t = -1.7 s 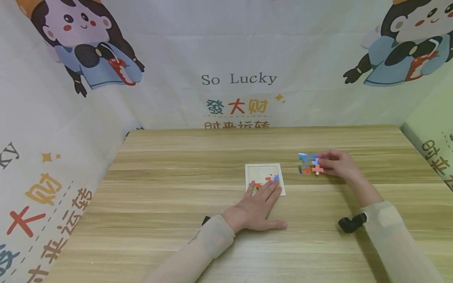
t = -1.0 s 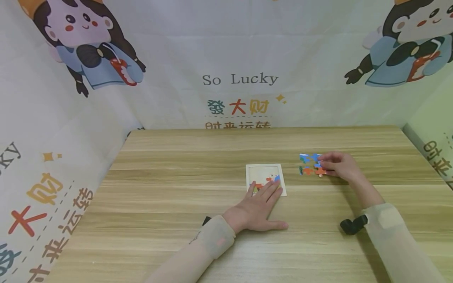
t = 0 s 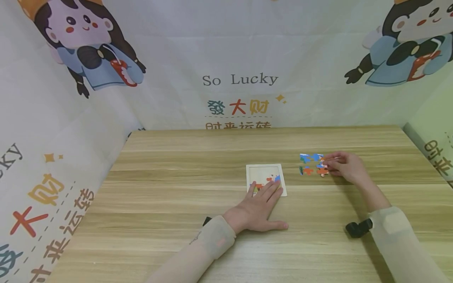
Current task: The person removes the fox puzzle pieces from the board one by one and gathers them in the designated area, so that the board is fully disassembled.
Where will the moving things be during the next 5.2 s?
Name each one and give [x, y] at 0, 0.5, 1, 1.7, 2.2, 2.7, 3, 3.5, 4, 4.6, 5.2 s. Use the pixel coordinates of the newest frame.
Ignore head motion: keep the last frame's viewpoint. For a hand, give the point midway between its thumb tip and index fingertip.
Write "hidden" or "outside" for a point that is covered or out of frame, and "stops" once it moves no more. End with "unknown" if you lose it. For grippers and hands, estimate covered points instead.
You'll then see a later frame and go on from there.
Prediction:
right hand: [313, 159] [314, 157] [308, 157] [287, 158] [277, 161] [270, 165] [265, 172] stops

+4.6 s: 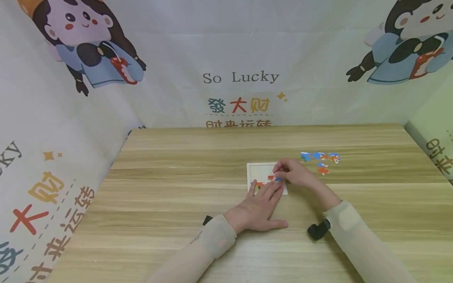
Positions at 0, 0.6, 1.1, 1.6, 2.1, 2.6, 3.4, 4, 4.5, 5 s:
blue, white and orange puzzle piece: [275, 178] [276, 179] [279, 169] [327, 160] [339, 169] stops
right hand: [266, 171] [266, 171] [271, 163] [311, 153] [326, 162] [326, 164] [308, 154] [275, 156] [256, 166] [246, 179]

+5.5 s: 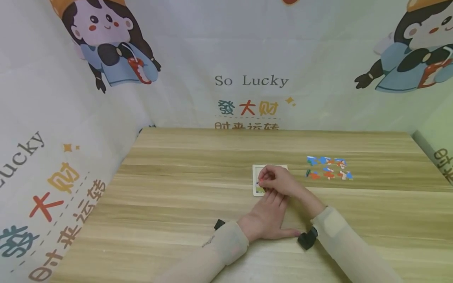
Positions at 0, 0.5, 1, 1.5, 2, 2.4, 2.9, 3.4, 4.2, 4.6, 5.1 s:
orange and green corner puzzle piece: [261, 186] [272, 177] [297, 179] [315, 185] stops
green and brown striped puzzle piece: [270, 187] [270, 187] [270, 187] [270, 187] [270, 187] [270, 187] [270, 187] [271, 188] [284, 177] [316, 178] [330, 184]
right hand: [252, 178] [263, 168] [286, 170] [302, 177] [302, 175] [282, 169] [261, 178] [260, 181] [273, 170] [303, 171] [317, 178]

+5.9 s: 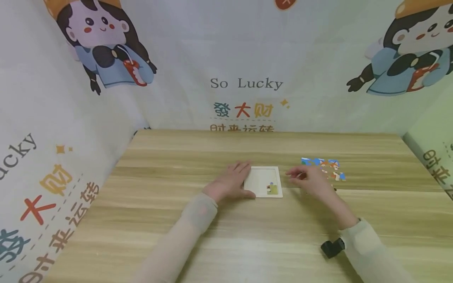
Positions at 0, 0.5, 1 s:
right hand: [279, 175] [262, 184] unknown

